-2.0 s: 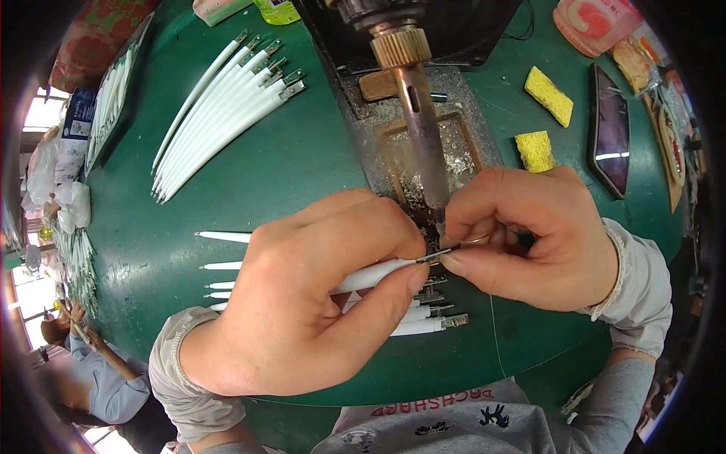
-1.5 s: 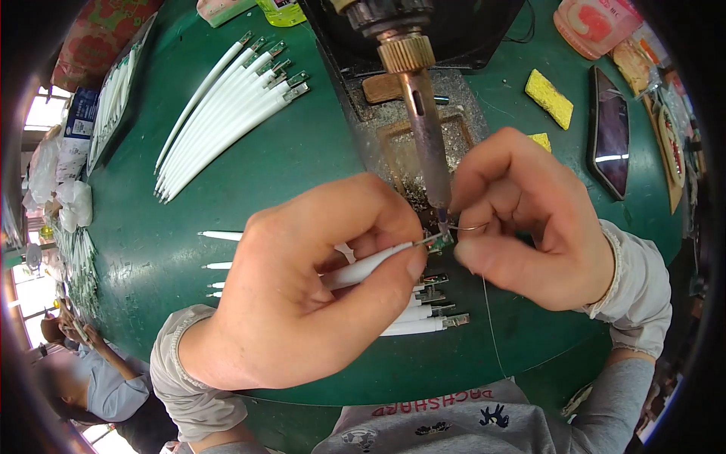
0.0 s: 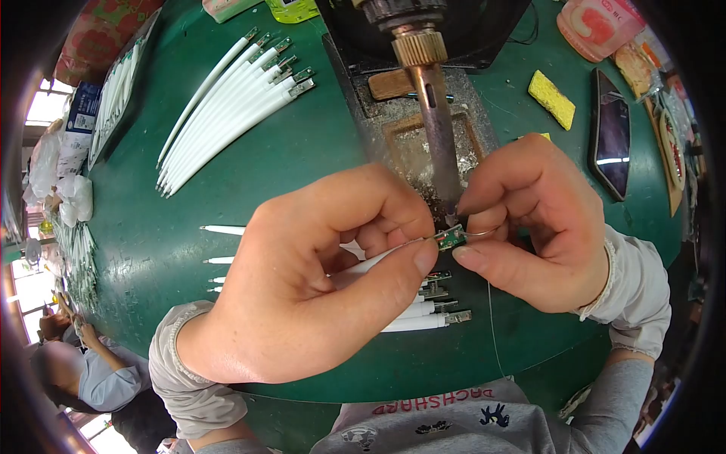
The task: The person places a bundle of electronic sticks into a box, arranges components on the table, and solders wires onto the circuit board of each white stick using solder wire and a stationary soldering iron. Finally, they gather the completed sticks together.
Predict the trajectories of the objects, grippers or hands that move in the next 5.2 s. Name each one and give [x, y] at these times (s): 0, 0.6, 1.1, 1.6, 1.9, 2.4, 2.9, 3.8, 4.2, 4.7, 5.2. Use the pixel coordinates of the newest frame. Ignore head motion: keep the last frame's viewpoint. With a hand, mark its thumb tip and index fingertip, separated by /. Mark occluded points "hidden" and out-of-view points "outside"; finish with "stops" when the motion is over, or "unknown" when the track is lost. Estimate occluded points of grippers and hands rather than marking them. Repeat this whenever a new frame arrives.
thin solder wire: [489, 288] [487, 286] [491, 284] [485, 281] [486, 281] [494, 275] [502, 278] [502, 290] [487, 290] [472, 301] [472, 301]
white stick with circuit board: [354, 272] [353, 272] [353, 273] [352, 244] [352, 245] [347, 251] [347, 287] hidden hidden hidden hidden
white stick with circuit board: [233, 131] [233, 131] [233, 131] [233, 131] [233, 131] [233, 131] [233, 131] [222, 139] [297, 232] [354, 292] [358, 292]
left hand: [417, 269]/[408, 247] [411, 266]/[412, 239] [417, 271]/[414, 243] [420, 238]/[412, 211] [426, 240]/[412, 215] [412, 247]/[403, 223] [399, 286]/[402, 262] [284, 108]/[275, 98] [347, 218]/[344, 197] [409, 295]/[412, 263] [417, 296]/[419, 267]
right hand: [475, 260]/[480, 207] [476, 249]/[471, 207] [470, 247]/[473, 205] [484, 236]/[491, 201] [489, 235]/[497, 199] [498, 213]/[502, 186] [484, 225]/[498, 202] [477, 236]/[496, 218] [474, 257]/[474, 212] [475, 276]/[469, 241] [471, 283]/[466, 250]

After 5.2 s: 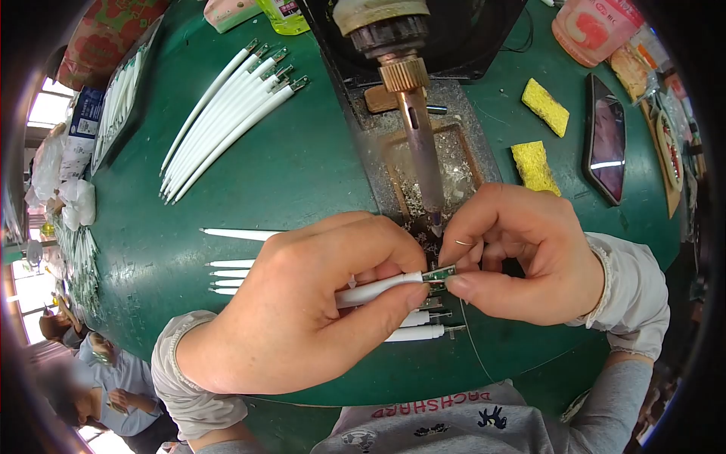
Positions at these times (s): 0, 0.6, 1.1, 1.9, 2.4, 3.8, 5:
thin solder wire: [462, 306] [462, 301] [461, 299] [460, 297] [476, 291] [480, 324] [461, 290]
white stick with circuit board: [349, 297] [357, 299] [347, 285] [329, 275] [333, 280] [347, 292] [335, 262]
left hand: [409, 301]/[410, 274] [414, 299]/[419, 276] [395, 278]/[394, 263] [397, 266]/[388, 245] [391, 275]/[387, 261] [403, 292]/[405, 257] [409, 244]/[398, 235]
right hand: [461, 289]/[456, 258] [457, 286]/[455, 259] [476, 261]/[471, 219] [472, 249]/[483, 220] [471, 264]/[483, 224] [448, 276]/[450, 255] [469, 244]/[470, 219]

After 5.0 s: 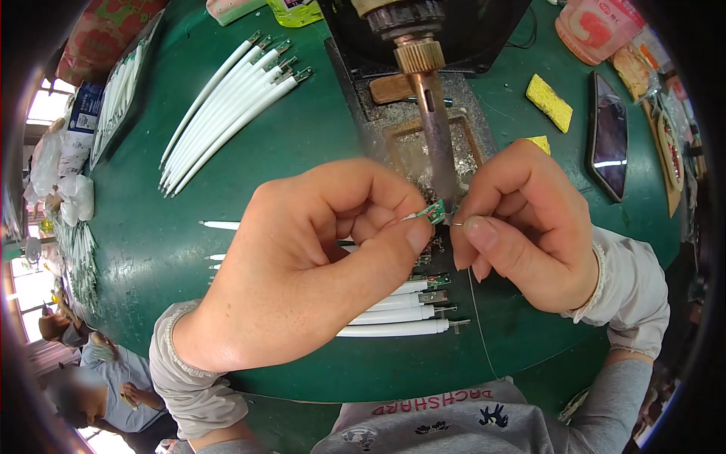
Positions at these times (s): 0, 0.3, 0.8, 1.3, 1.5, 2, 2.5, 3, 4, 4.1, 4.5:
thin solder wire: [471, 281] [468, 280] [487, 280] [503, 283] [503, 284] [502, 287] [503, 294] [481, 312] [496, 338] [495, 348] [493, 330]
white stick with circuit board: [349, 249] [353, 253] [342, 265] [354, 304] [350, 302] [319, 270] hidden hidden hidden hidden hidden
white stick with circuit board: [229, 128] [229, 128] [229, 128] [229, 128] [229, 128] [229, 128] [233, 146] [356, 306] [359, 295] [358, 295] [354, 287]
left hand: [419, 234]/[407, 225] [422, 238]/[404, 227] [403, 256]/[396, 236] [411, 305]/[411, 280] [406, 302]/[405, 276] [368, 272]/[376, 239] [291, 111]/[279, 104] [408, 309]/[411, 276] [416, 300]/[416, 278] [416, 300]/[416, 277] [406, 292]/[400, 271]
right hand: [479, 235]/[480, 210] [480, 230]/[482, 199] [488, 212]/[488, 194] [490, 214]/[490, 201] [487, 215]/[489, 204] [481, 222]/[487, 206] [479, 235]/[489, 213] [479, 287]/[467, 255] [485, 291]/[471, 280] [483, 297]/[472, 287] [473, 286]/[471, 267]

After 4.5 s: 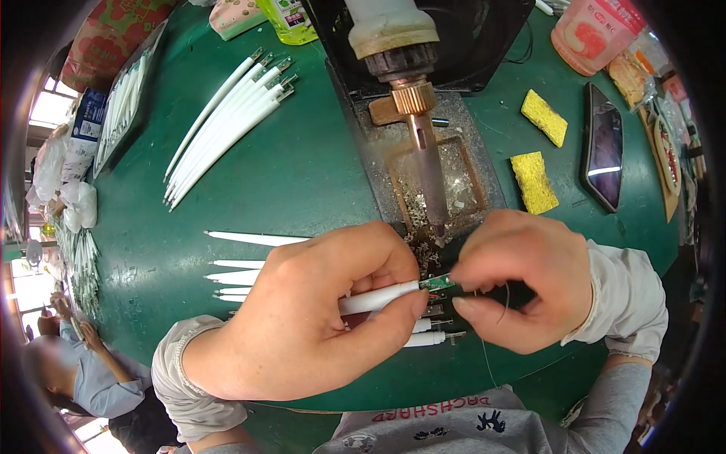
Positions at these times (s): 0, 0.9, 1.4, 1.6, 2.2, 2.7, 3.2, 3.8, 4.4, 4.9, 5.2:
thin solder wire: [483, 343] [463, 311] [453, 308] [484, 301] [468, 300] [482, 329] [488, 349] [482, 320] [483, 298] [480, 298] [492, 298]
white stick with circuit board: [352, 304] [350, 299] [347, 276] [345, 269] [341, 266] [350, 287] [351, 311] [353, 299] [346, 276] [348, 278] [348, 295]
left hand: [402, 307]/[396, 287] [402, 307]/[400, 290] [401, 272]/[391, 256] [405, 262]/[389, 248] [410, 251]/[393, 239] [405, 288]/[395, 271] [410, 314]/[408, 292] [410, 300]/[408, 281] [407, 272]/[392, 258] [415, 275]/[401, 262] [402, 296]/[399, 277]
right hand: [465, 300]/[462, 283] [456, 293]/[457, 266] [463, 276]/[472, 238] [469, 273]/[479, 241] [465, 261]/[477, 231] [456, 288]/[466, 272] [472, 306]/[462, 299] [454, 282]/[459, 262] [477, 266]/[487, 236] [480, 261]/[490, 234] [483, 258]/[494, 235]

